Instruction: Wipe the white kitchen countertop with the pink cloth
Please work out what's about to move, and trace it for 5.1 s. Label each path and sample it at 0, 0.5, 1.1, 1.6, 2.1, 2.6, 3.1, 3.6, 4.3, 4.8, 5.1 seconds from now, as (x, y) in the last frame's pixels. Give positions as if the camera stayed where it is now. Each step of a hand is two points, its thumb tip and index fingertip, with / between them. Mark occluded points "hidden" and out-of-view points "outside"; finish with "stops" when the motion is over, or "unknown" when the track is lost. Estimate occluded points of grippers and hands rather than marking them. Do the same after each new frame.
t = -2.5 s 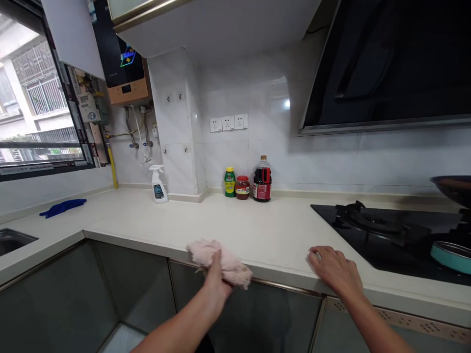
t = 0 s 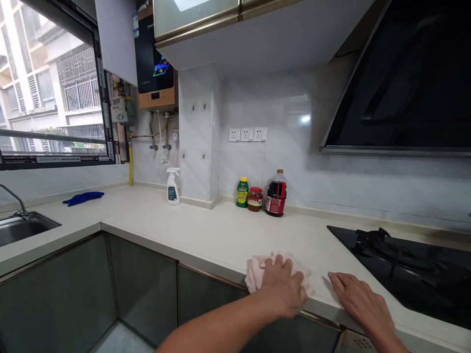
pink cloth: (275, 275) (204, 248) (183, 247) (222, 260) (287, 287) (186, 247) (258, 272) (290, 298) (241, 263) (432, 325) (384, 312)
left hand: (306, 291)/(300, 278) (211, 259)/(209, 245) (169, 264)/(187, 239) (219, 284)/(228, 256) (291, 317)/(295, 281) (180, 263)/(188, 240) (263, 303)/(271, 268) (293, 322)/(298, 271) (228, 239)/(226, 240) (233, 245)/(228, 243) (237, 247)/(230, 243)
right hand: (338, 289)/(329, 279) (340, 291)/(331, 281) (336, 284)/(331, 281) (332, 280)/(331, 279) (335, 284)/(331, 281) (332, 280)/(330, 278) (331, 274)/(330, 277) (296, 287)/(297, 268) (246, 293)/(239, 261) outside/(438, 315) (398, 345)/(379, 299)

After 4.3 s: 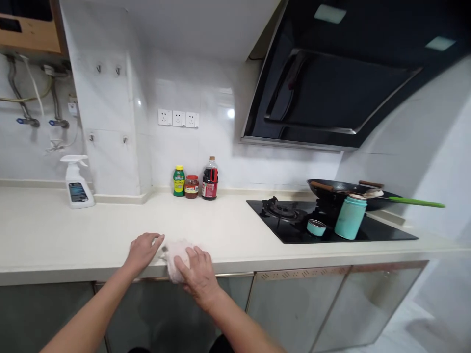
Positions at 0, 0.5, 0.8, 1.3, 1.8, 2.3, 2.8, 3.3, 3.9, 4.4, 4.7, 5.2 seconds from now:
pink cloth: (177, 259) (294, 253) (275, 255) (204, 262) (274, 237) (219, 227) (212, 252) (248, 223) (153, 217) (215, 219) (249, 228) (176, 249)
left hand: (161, 237)/(161, 239) (167, 242)/(162, 241) (172, 243)/(165, 241) (168, 244)/(165, 242) (168, 247)/(165, 243) (169, 243)/(167, 236) (166, 241)/(168, 240) (170, 247)/(171, 242) (163, 243)/(161, 231) (163, 242)/(161, 237) (165, 242)/(163, 237) (160, 242)/(163, 235)
right hand: (183, 286)/(174, 258) (302, 272)/(296, 246) (281, 273)/(273, 248) (206, 270)/(202, 254) (273, 234)/(283, 221) (216, 227)/(216, 221) (216, 255)/(208, 242) (247, 219)/(247, 215) (152, 228)/(153, 216) (214, 219)/(214, 213) (250, 237)/(250, 230) (177, 239)/(176, 234)

